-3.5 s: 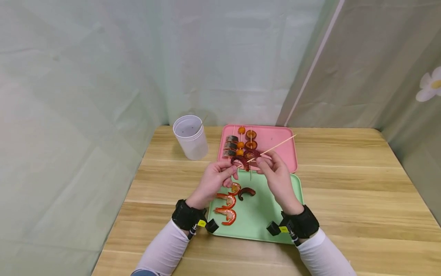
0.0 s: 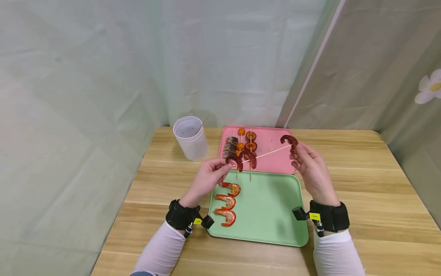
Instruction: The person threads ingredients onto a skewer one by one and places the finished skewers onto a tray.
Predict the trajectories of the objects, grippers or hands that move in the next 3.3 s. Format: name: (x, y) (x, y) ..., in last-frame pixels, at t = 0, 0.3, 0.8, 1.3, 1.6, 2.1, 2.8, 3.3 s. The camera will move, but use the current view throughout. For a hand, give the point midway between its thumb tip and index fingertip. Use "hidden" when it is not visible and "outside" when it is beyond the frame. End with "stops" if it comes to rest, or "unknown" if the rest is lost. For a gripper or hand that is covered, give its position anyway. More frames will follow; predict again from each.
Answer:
bamboo skewer: (258, 156) (257, 158) (256, 157) (258, 157) (259, 157) (259, 157) (261, 157) (257, 137)
dark red octopus tentacle: (236, 160) (237, 161) (235, 159) (235, 160) (235, 161) (236, 161) (240, 161) (248, 148)
dark red octopus tentacle: (251, 156) (251, 156) (249, 156) (249, 155) (250, 156) (250, 156) (254, 157) (257, 139)
dark red octopus tentacle: (290, 139) (284, 141) (280, 142) (279, 142) (279, 143) (278, 144) (265, 149) (262, 128)
left hand: (224, 168) (224, 168) (222, 168) (223, 168) (223, 169) (224, 169) (226, 171) (240, 156)
right hand: (288, 146) (283, 148) (278, 151) (276, 154) (275, 154) (275, 157) (262, 162) (286, 146)

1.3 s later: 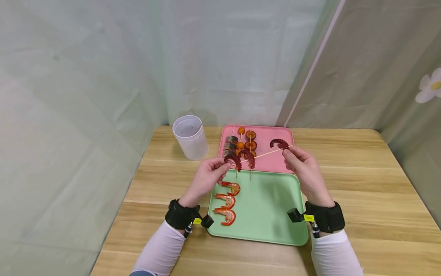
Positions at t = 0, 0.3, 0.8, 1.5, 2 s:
bamboo skewer: (258, 156) (259, 157) (259, 157) (261, 157) (257, 136)
dark red octopus tentacle: (235, 159) (235, 160) (236, 160) (240, 161) (248, 148)
dark red octopus tentacle: (249, 155) (250, 156) (250, 156) (254, 156) (257, 138)
dark red octopus tentacle: (280, 142) (280, 142) (279, 143) (266, 149) (262, 127)
left hand: (222, 168) (223, 168) (224, 168) (226, 171) (240, 155)
right hand: (276, 153) (276, 153) (275, 157) (262, 161) (287, 145)

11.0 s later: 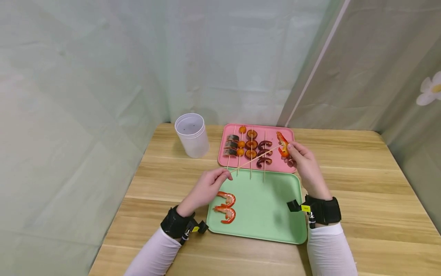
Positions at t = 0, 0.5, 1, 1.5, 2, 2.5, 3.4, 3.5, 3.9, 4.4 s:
red-orange shrimp: (285, 146) (285, 146) (284, 146) (284, 145) (284, 146) (279, 147) (266, 152) (258, 157) (242, 167) (240, 170)
right hand: (279, 147) (279, 149) (278, 148) (279, 148) (278, 148) (272, 150) (260, 156) (253, 161) (235, 171) (232, 176)

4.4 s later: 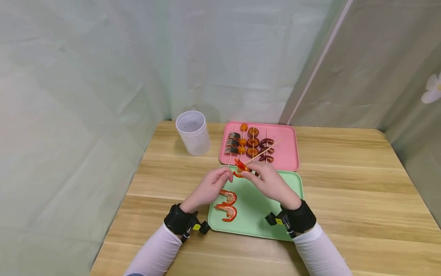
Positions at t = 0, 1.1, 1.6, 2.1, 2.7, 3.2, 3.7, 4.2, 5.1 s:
bamboo skewer: (254, 158) (235, 142) (237, 142) (238, 143) (238, 143) (243, 153) (251, 160) (252, 161) (251, 166)
red-orange shrimp: (241, 168) (231, 156) (231, 157) (232, 157) (232, 158) (237, 164) (242, 171) (241, 172) (240, 174)
orange shrimp: (230, 197) (228, 195) (232, 192) (234, 192) (241, 180) (280, 144) (289, 142) (283, 143) (277, 148)
left hand: (224, 178) (213, 167) (214, 167) (214, 167) (214, 168) (218, 173) (222, 178) stops
right hand: (234, 174) (223, 194) (226, 194) (227, 195) (233, 185) (273, 146) (282, 143) (276, 142) (269, 150)

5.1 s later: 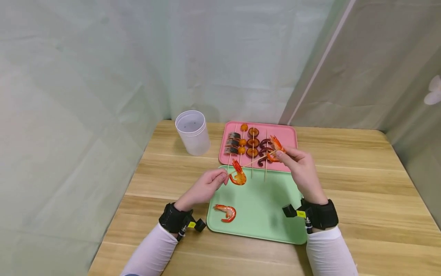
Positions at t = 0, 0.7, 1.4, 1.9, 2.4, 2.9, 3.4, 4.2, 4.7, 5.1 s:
bamboo skewer: (251, 166) (251, 164) (251, 163) (250, 161) (238, 143) (239, 144) (238, 143) (249, 160) (251, 160) (253, 158)
red-orange shrimp: (239, 175) (241, 174) (242, 175) (241, 173) (231, 160) (230, 159) (230, 159) (239, 172) stops
orange shrimp: (277, 149) (257, 158) (253, 160) (254, 159) (238, 145) (239, 145) (238, 145) (251, 160) stops
orange shrimp: (229, 212) (229, 212) (229, 212) (229, 212) (229, 212) (226, 212) (231, 211) (288, 145) (287, 145) (285, 146)
left hand: (219, 180) (222, 180) (223, 178) (223, 176) (213, 168) (212, 168) (212, 168) (218, 178) stops
right hand: (269, 151) (248, 163) (245, 168) (243, 166) (225, 191) (219, 213) (224, 213) (283, 143) stops

